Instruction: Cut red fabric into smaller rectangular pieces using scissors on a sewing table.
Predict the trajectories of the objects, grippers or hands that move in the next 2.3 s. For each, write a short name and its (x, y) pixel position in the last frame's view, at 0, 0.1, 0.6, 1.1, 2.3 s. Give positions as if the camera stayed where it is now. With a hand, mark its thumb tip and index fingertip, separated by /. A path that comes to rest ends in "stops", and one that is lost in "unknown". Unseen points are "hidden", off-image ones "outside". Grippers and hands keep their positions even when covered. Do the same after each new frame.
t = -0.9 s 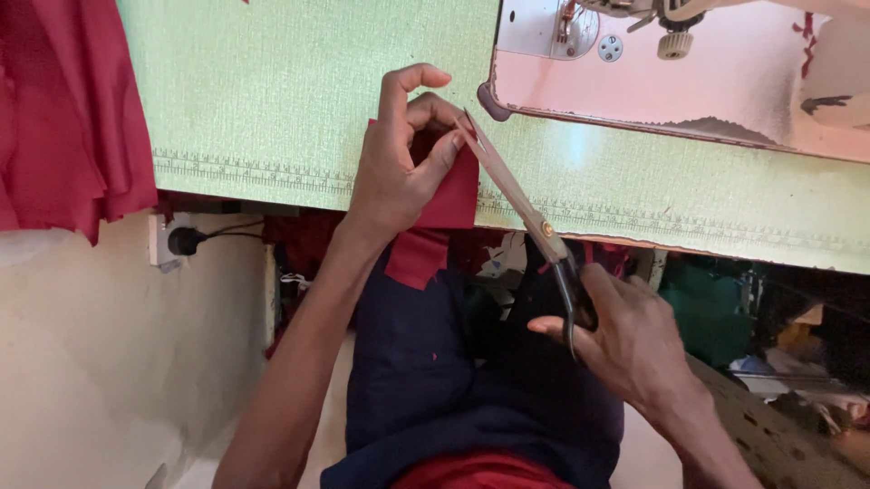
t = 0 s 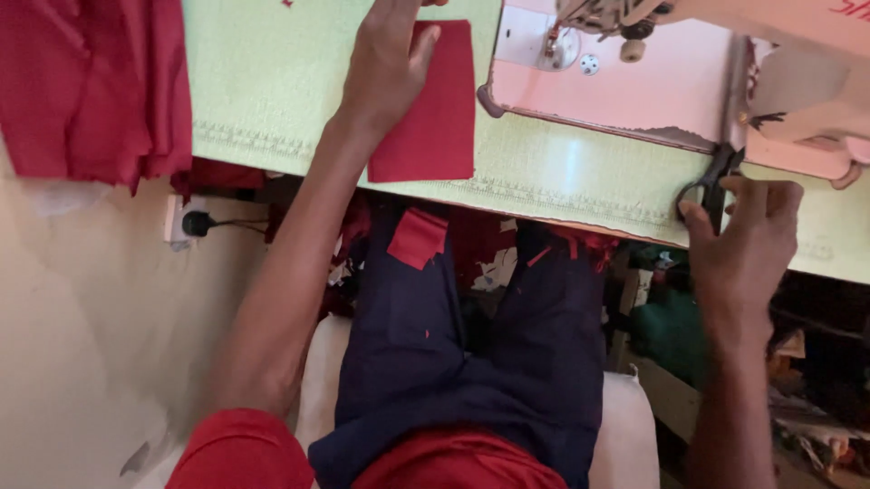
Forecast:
rectangular red fabric piece: (427, 103) (421, 101) (421, 102) outside hidden
left hand: (440, 30)/(443, 10) (412, 72)/(419, 63) (422, 168)/(418, 163) outside unknown
right hand: (683, 208)/(724, 190) (648, 203)/(674, 192) (444, 190)/(458, 154) outside (450, 217)/(467, 190)

